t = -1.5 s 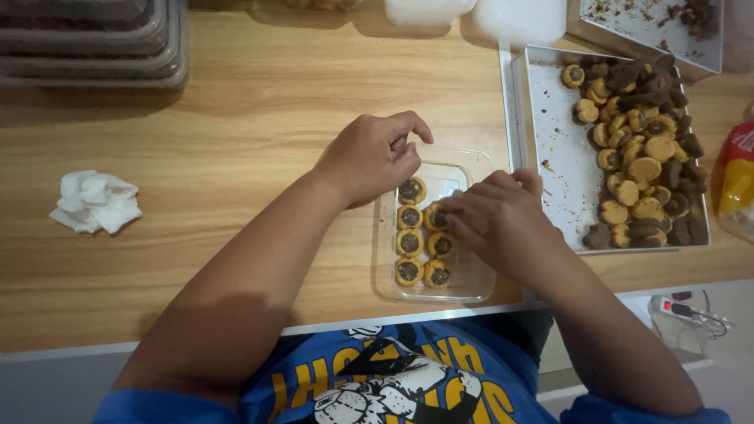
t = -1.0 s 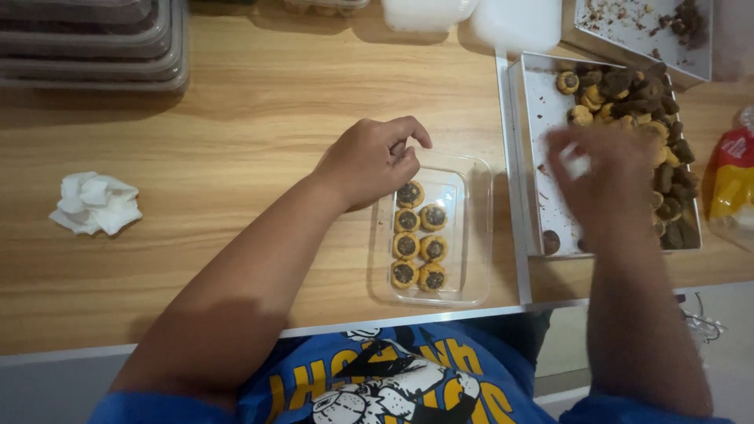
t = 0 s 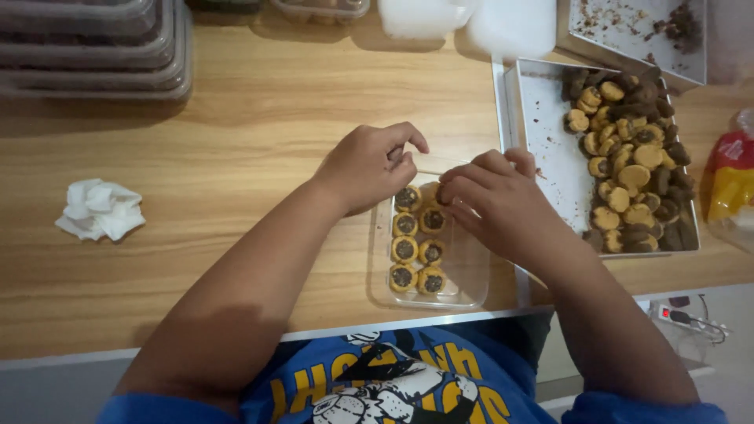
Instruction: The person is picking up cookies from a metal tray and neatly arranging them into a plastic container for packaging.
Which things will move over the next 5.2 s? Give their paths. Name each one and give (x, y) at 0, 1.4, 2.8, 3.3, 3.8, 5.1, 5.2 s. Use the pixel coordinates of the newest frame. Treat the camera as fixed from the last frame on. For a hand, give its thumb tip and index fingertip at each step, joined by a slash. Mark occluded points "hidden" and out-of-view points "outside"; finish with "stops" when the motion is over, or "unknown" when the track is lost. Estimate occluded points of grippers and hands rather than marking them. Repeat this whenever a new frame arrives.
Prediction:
chocolate-topped golden cookie: hidden hidden (583, 176) (568, 188) (497, 239) (464, 252) (464, 252)
chocolate-topped golden cookie: hidden hidden hidden hidden hidden (580, 169) (523, 202)
right hand: (450, 208)/(446, 202) (467, 275)/(460, 276) (625, 174)/(644, 162) (572, 199)/(573, 183) (497, 268)/(495, 225) (571, 183)/(581, 162) (520, 223)/(517, 196)

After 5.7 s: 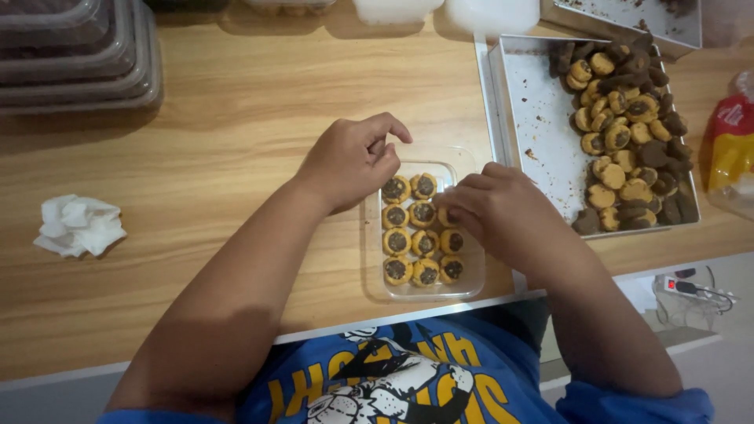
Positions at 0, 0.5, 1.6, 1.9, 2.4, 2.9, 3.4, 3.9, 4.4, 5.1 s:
chocolate-topped golden cookie: hidden hidden (522, 140) (450, 185) stops
chocolate-topped golden cookie: hidden hidden hidden (555, 117) (552, 118) (550, 119) (399, 272) (401, 278) stops
chocolate-topped golden cookie: hidden hidden hidden hidden hidden hidden (565, 142) (565, 142) (571, 142) (427, 274)
right hand: (449, 211)/(438, 200) (628, 97)/(647, 93) (534, 161)/(534, 131) (457, 201)/(455, 190) (555, 111)/(555, 106) (545, 117)/(559, 114) (407, 274)/(411, 266) (429, 271)/(422, 269) (571, 149)/(577, 129) (438, 290)/(432, 275)

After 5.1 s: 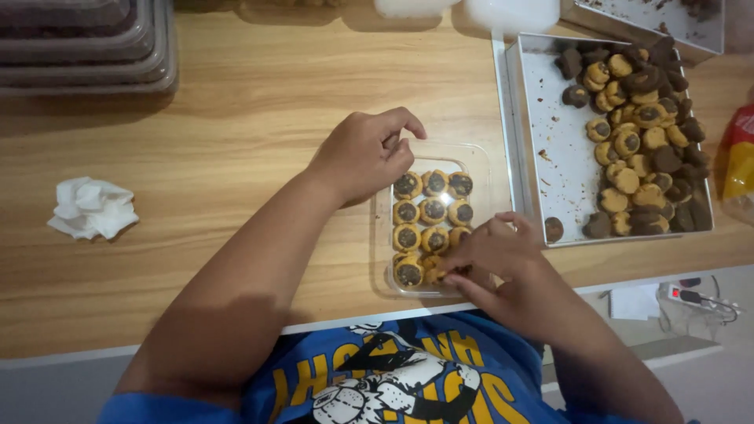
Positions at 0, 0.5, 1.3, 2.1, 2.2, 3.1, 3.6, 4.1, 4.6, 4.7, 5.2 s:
chocolate-topped golden cookie: hidden hidden (495, 249) (465, 272) stops
chocolate-topped golden cookie: hidden hidden hidden (613, 201) (613, 200) (408, 238) stops
chocolate-topped golden cookie: hidden hidden hidden hidden hidden hidden hidden hidden (631, 127) (630, 127) (439, 245)
right hand: (445, 286)/(440, 271) (549, 219)/(532, 200) (489, 273)/(490, 245) (628, 192)/(628, 185) (621, 197)/(639, 190) (417, 242)/(421, 238) (580, 154)/(571, 144) (637, 129)/(653, 121) (629, 127)/(648, 119) (631, 122)/(643, 116) (443, 260)/(438, 242)

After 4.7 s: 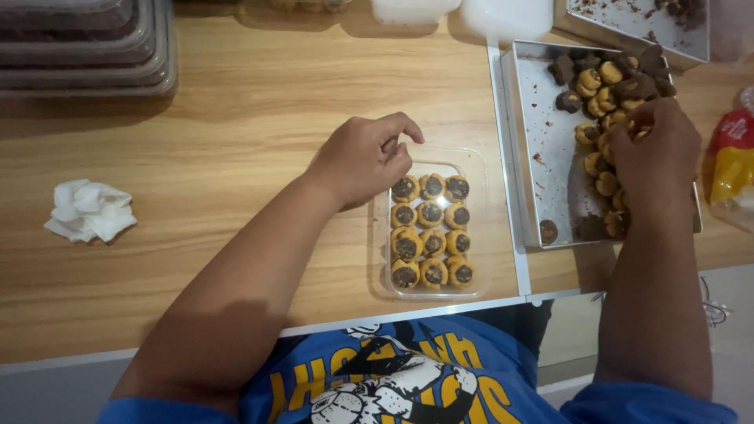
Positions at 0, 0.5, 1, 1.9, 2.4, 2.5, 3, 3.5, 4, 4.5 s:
chocolate-topped golden cookie: (620, 132) (436, 247) stops
chocolate-topped golden cookie: hidden hidden hidden (535, 178) (463, 245) stops
chocolate-topped golden cookie: hidden hidden hidden hidden hidden hidden hidden (600, 149) (405, 215) (408, 216)
right hand: (621, 127)/(633, 121) (441, 262)/(436, 244) (509, 192)/(498, 192) (544, 190)/(547, 174) (468, 252)/(462, 237) (476, 246)/(469, 232) (620, 163)/(622, 137) (591, 161)/(602, 140) (407, 229)/(406, 213) (591, 156)/(596, 137)

